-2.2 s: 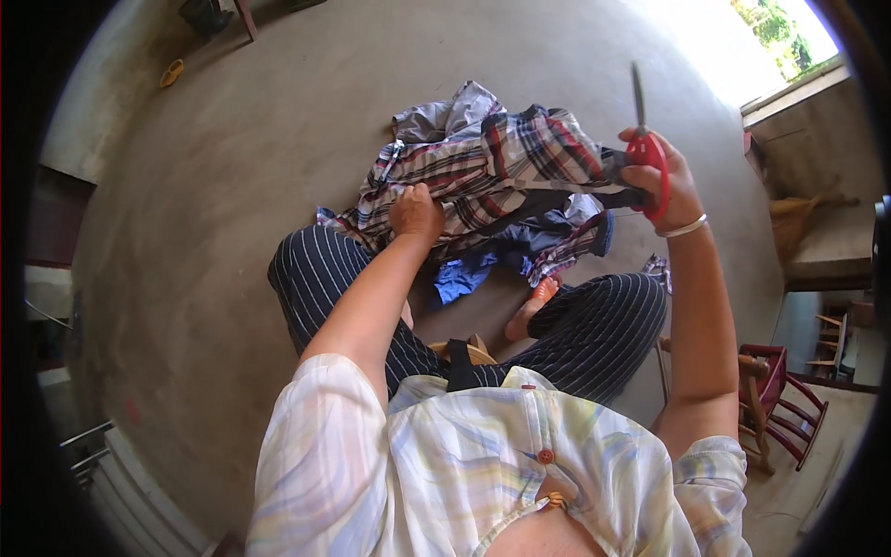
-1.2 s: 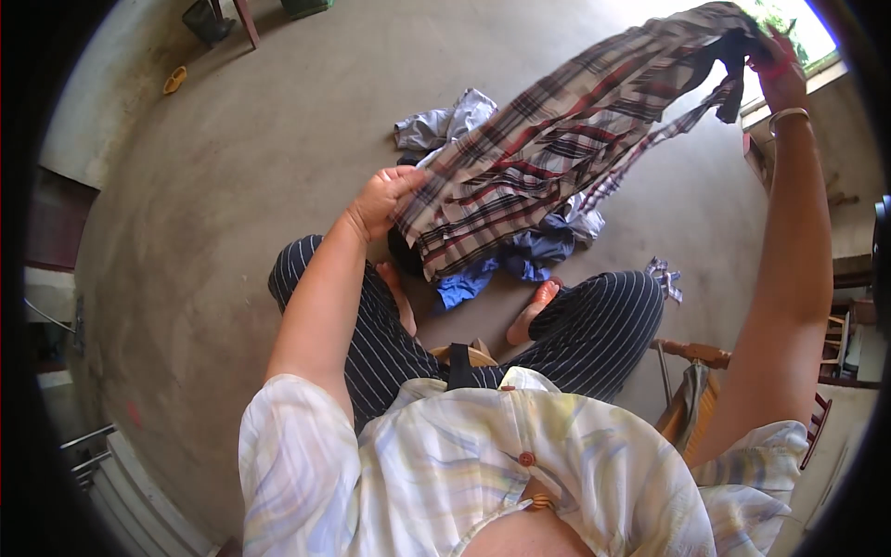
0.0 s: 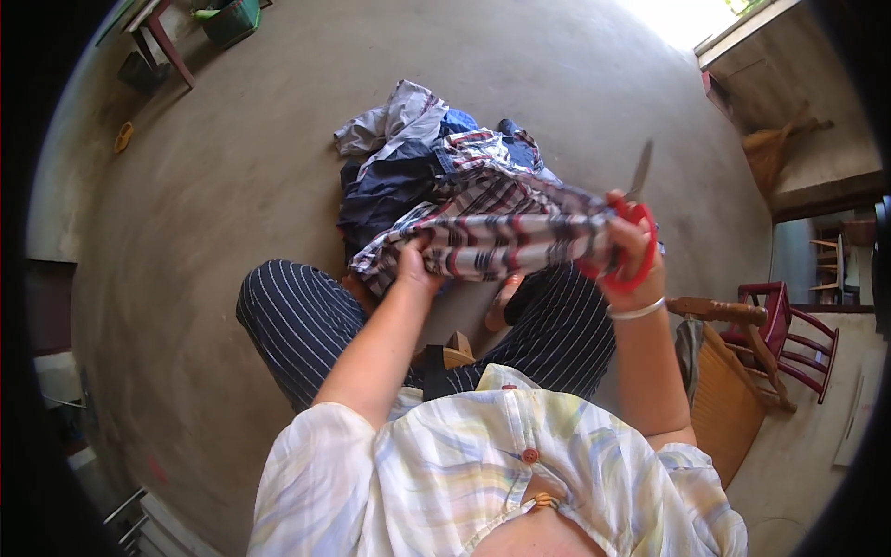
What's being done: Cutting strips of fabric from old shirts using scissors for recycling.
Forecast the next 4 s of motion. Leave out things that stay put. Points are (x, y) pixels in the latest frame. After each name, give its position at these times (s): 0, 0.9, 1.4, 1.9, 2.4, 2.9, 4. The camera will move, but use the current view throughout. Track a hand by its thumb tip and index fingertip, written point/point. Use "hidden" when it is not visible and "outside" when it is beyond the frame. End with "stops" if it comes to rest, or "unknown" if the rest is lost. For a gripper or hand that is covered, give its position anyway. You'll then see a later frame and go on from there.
red-handled scissors: (631, 223) (579, 157) (530, 233) (522, 255) (488, 315) (469, 298) (472, 293)
red, white and navy plaid shirt: (494, 230) (398, 113) (416, 173) (427, 171) (421, 169) stops
left hand: (426, 228)/(446, 224) (326, 160)/(328, 152) (473, 247)/(498, 277) (482, 239)/(481, 239) (462, 245)/(459, 245) stops
right hand: (617, 224)/(611, 199) (560, 152)/(568, 143) (515, 228)/(523, 221) (506, 254)/(517, 249) (479, 311)/(475, 321) (452, 286)/(452, 293) (460, 280)/(456, 294)

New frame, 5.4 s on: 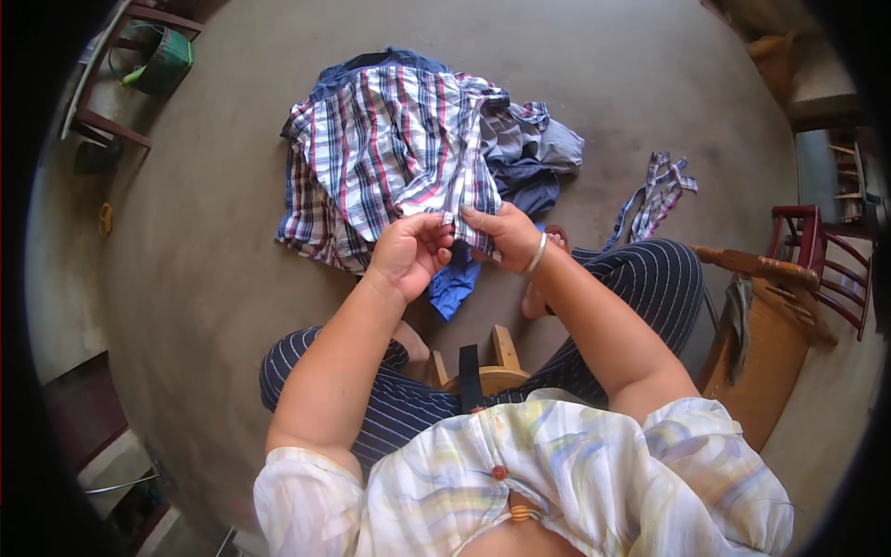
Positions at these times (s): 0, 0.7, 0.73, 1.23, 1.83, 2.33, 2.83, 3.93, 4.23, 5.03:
red, white and navy plaid shirt: (390, 160) (387, 184) (384, 182) (375, 187) (406, 197) (440, 198) (430, 208) (450, 228) (441, 225) (366, 75)
left hand: (435, 213)/(439, 218) (172, 279)/(175, 289) (171, 279)/(174, 291) (201, 290)/(203, 303) (203, 275)/(219, 274) (304, 286)/(317, 282) (340, 318)/(352, 308) (368, 459)/(379, 431) (257, 470)/(268, 439) (65, 320)/(79, 331)
right hand: (469, 204)/(457, 209) (693, 138)/(698, 140) (700, 132)/(704, 132) (742, 130)/(745, 130) (746, 100)/(745, 96) (572, 140)/(570, 140) (525, 212)/(511, 226) (604, 121)/(612, 118) (664, 112)/(666, 115) outside

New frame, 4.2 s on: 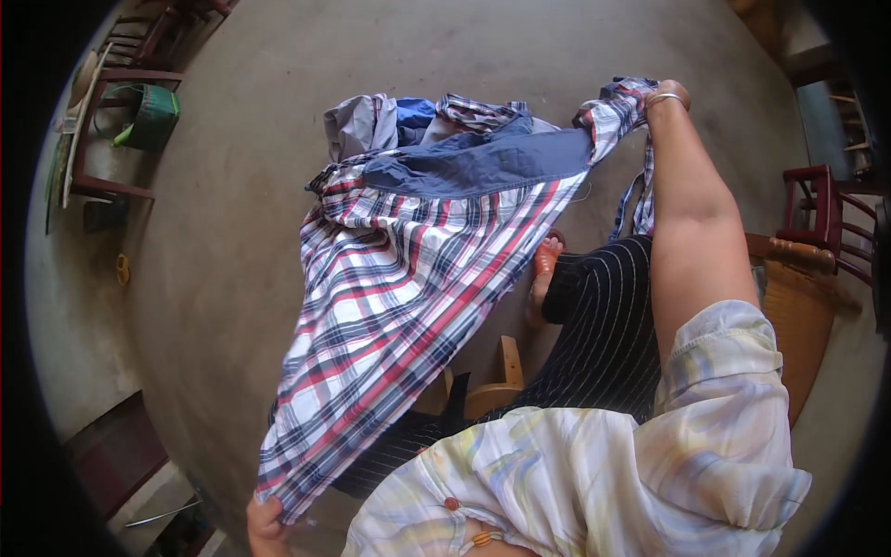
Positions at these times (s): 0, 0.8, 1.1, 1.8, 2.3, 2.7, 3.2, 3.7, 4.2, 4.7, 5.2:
red, white and navy plaid shirt: (411, 265) (277, 167) (329, 173) (335, 230) (334, 246) (348, 238) (343, 233) (324, 276) (331, 232) (333, 202) (373, 227)
left hand: (276, 496)/(286, 467) (97, 387)/(111, 395) (214, 319)/(224, 326) (427, 244)/(445, 249) (425, 285)/(426, 287) (468, 313)/(475, 315) (468, 323)/(476, 315) (394, 270)/(411, 268) (360, 297)/(356, 306) (367, 275)/(368, 276) (436, 306)/(460, 307)
right hand: (650, 93)/(654, 95) outside (648, 15)/(634, 7) (487, 391)/(485, 384) (470, 232)/(457, 247) (486, 204)/(481, 203) (510, 194)/(501, 185) (509, 230)/(492, 225) (562, 83)/(545, 51) (528, 35)/(536, 27) (451, 286)/(457, 279)

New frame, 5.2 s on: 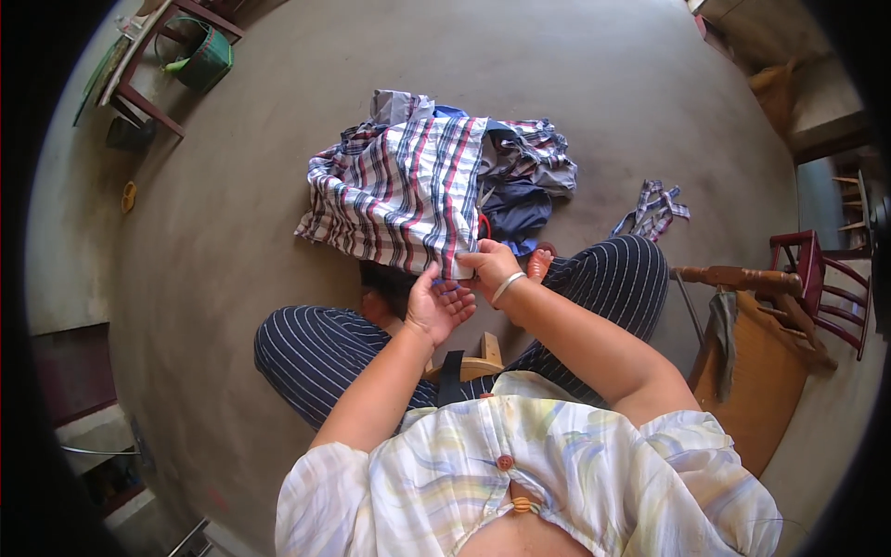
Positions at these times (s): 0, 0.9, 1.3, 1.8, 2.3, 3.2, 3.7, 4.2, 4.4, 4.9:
red-handled scissors: (483, 226) hidden hidden hidden hidden (513, 310) (522, 319) (502, 326) (499, 334) (482, 322)
red, white and navy plaid shirt: (404, 188) (430, 201) (426, 199) (419, 193) (429, 177) (423, 190) (424, 192) (423, 197) stops
left hand: (440, 268)/(459, 277) (440, 278)/(438, 278) (443, 283)/(445, 273) (455, 260)/(458, 259) (437, 252)/(442, 249) (454, 252)/(459, 249) (442, 256)/(445, 254) (443, 257)/(445, 258) (445, 261)/(447, 262) (456, 277)/(455, 275)
right hand: (458, 253)/(463, 250) (505, 259)/(502, 262) (519, 251)/(516, 255) (503, 254)/(499, 259) (476, 240)/(484, 234) (509, 328)/(510, 298) (535, 351)/(523, 285) (503, 337)/(492, 317) (490, 325)/(486, 330) (472, 310)/(467, 316)

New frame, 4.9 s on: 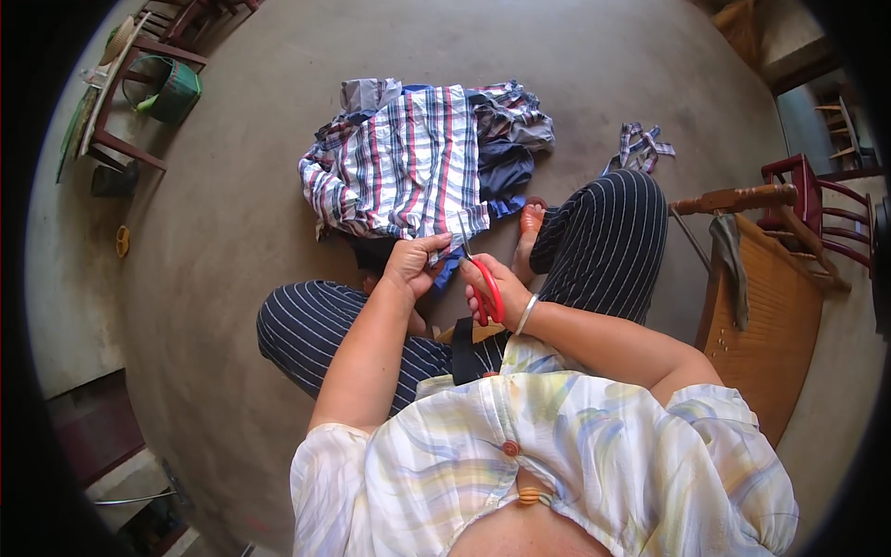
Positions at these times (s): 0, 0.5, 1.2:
left hand: (446, 234)/(444, 233) (450, 237)/(448, 234) (425, 220)/(426, 220)
right hand: (465, 261)/(463, 271) (466, 258)/(468, 275) (475, 290)/(485, 273)

